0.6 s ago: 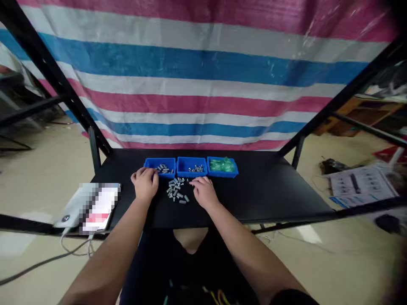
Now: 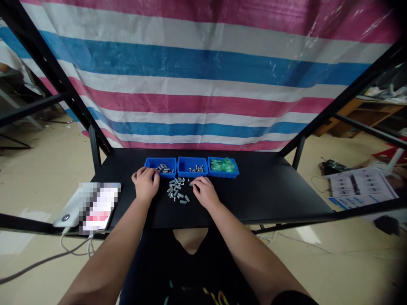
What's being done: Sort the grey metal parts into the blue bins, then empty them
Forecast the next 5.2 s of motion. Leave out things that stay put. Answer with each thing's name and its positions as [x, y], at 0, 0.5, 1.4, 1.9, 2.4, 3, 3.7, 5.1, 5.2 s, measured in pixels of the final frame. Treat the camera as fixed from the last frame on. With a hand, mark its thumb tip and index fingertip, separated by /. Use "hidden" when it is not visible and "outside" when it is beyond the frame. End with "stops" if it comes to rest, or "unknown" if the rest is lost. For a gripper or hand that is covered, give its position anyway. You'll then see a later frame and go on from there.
small silver screw: [189, 180] [199, 175] hidden hidden hidden hidden hidden hidden hidden
left hand: [157, 173]/[158, 174] [157, 172]/[158, 174] [157, 173]/[159, 174] [157, 173]/[158, 174] [157, 173]/[158, 174] [157, 173]/[158, 174] [157, 173]/[158, 174] [169, 196]/[171, 195] [169, 195]/[171, 196]
right hand: [195, 185]/[190, 185] [202, 176]/[198, 175] [188, 189]/[184, 182] [189, 189]/[186, 185] [195, 179]/[191, 178] [196, 181]/[193, 180] [199, 185]/[191, 183] [201, 172]/[198, 169] [201, 174]/[197, 170]

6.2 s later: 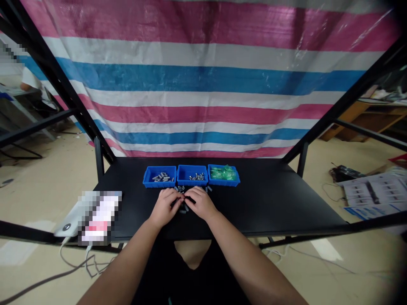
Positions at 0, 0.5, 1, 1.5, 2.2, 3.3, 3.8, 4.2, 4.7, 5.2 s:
small silver screw: [184, 196] [199, 178] hidden hidden hidden hidden hidden hidden hidden hidden
small silver screw: hidden hidden hidden hidden [182, 197] [184, 199] [182, 198] [195, 183] hidden hidden
left hand: [182, 199]/[184, 199] [170, 208]/[171, 204] [170, 207]/[172, 205] [171, 205]/[172, 206] [180, 201]/[180, 200] [181, 201]/[182, 199] [179, 200]/[181, 198] [172, 208]/[174, 203] [173, 208]/[174, 206] [171, 205]/[172, 202]
right hand: [185, 198]/[183, 197] [202, 179]/[201, 178] [200, 186]/[201, 191] [197, 190]/[198, 194] [187, 200]/[182, 196] [186, 199]/[183, 199] [185, 200]/[182, 198] [196, 185]/[196, 182] [200, 186]/[199, 188] [196, 191]/[195, 192]

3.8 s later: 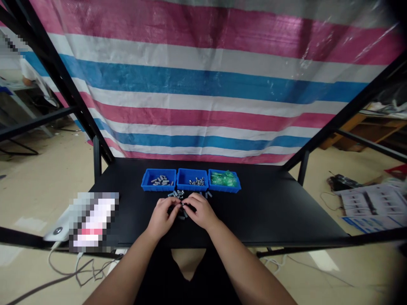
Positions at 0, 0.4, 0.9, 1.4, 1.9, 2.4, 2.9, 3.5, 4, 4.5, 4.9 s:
small silver screw: [182, 203] [195, 188] hidden hidden hidden hidden hidden hidden hidden hidden hidden
small silver screw: hidden hidden hidden [171, 206] [180, 206] [198, 183] hidden hidden hidden hidden hidden
small silver screw: hidden hidden hidden hidden hidden hidden hidden [178, 206] [188, 194] [198, 189] hidden
left hand: [179, 206]/[180, 203] [171, 214]/[172, 208] [171, 214]/[173, 211] [169, 210]/[171, 208] [179, 209]/[179, 209] [171, 210]/[173, 204] [170, 210]/[173, 207] [177, 213]/[179, 210] [174, 209]/[177, 208] stops
right hand: [185, 206]/[182, 204] [197, 191]/[196, 188] [200, 192]/[200, 193] [196, 197]/[195, 198] [183, 210]/[180, 209] [199, 186]/[199, 183] [202, 192]/[201, 192] [181, 211]/[178, 208] [191, 196]/[188, 195] [198, 191]/[194, 190] [184, 202]/[180, 198]

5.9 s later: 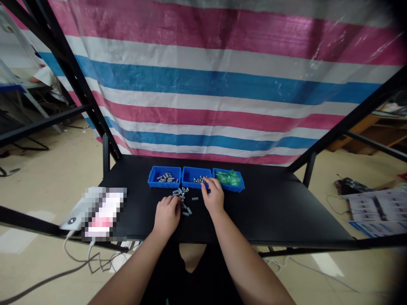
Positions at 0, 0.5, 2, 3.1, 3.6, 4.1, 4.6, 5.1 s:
grey metal sleeve: hidden [177, 196] [163, 175] hidden hidden hidden hidden hidden
grey metal sleeve: hidden hidden hidden hidden hidden hidden [190, 205] [172, 174]
left hand: [178, 204]/[181, 203] [175, 200]/[175, 200] [163, 174]/[163, 174] [183, 214]/[186, 213] [163, 176]/[161, 174] [184, 203]/[188, 195] [190, 213]/[191, 207] [173, 175]/[172, 174]
right hand: [205, 184]/[203, 178] [187, 198]/[181, 195] [187, 200]/[182, 197] [212, 195]/[211, 191] [210, 196]/[210, 194] [200, 199]/[194, 198] [202, 198]/[199, 198] [204, 197]/[201, 196]

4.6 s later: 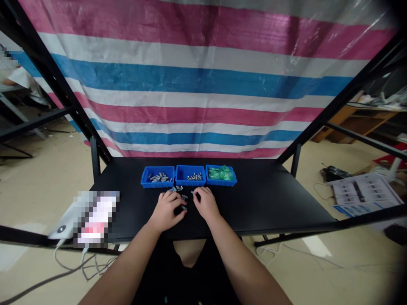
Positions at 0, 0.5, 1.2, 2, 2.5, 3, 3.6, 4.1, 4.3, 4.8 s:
grey metal sleeve: [184, 202] [164, 174] hidden hidden hidden hidden hidden hidden hidden hidden
grey metal sleeve: hidden hidden hidden [184, 202] [186, 196] [184, 195] [183, 193] [182, 191] [163, 177] hidden
left hand: [184, 210]/[185, 204] [166, 174]/[165, 173] [189, 195]/[191, 192] [156, 177]/[156, 177] [183, 198]/[185, 194] [185, 197]/[184, 196] [183, 196]/[183, 196] [182, 194]/[182, 193] [164, 179]/[161, 178] [156, 178]/[157, 175]
right hand: [196, 195]/[193, 195] [197, 194]/[195, 193] [193, 194]/[193, 193] [186, 205]/[185, 203] [190, 196]/[189, 195] [190, 196]/[189, 197] [189, 199]/[189, 197] [190, 198]/[190, 194] [191, 197]/[190, 197] [185, 205]/[182, 200]

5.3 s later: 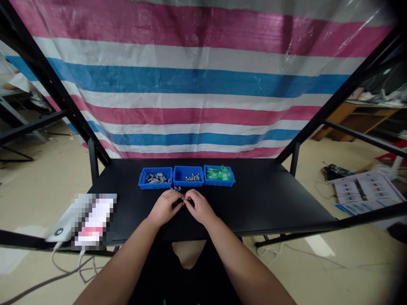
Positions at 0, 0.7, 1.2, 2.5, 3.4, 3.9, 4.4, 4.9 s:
small silver screw: hidden hidden [181, 201] [190, 177] hidden hidden hidden hidden
small silver screw: hidden hidden hidden hidden hidden [173, 200] [190, 179] hidden
left hand: [183, 203]/[186, 199] [158, 183]/[158, 184] [179, 203]/[184, 201] [161, 200]/[164, 199] [170, 202]/[169, 202] [173, 201]/[173, 202] [165, 196]/[162, 198] [168, 199]/[166, 200]
right hand: [187, 200]/[186, 201] [180, 211]/[175, 206] [184, 203]/[183, 205] [192, 177]/[191, 177] [178, 201]/[177, 198] [175, 202]/[174, 201] [192, 179]/[192, 180] [181, 196]/[182, 198]

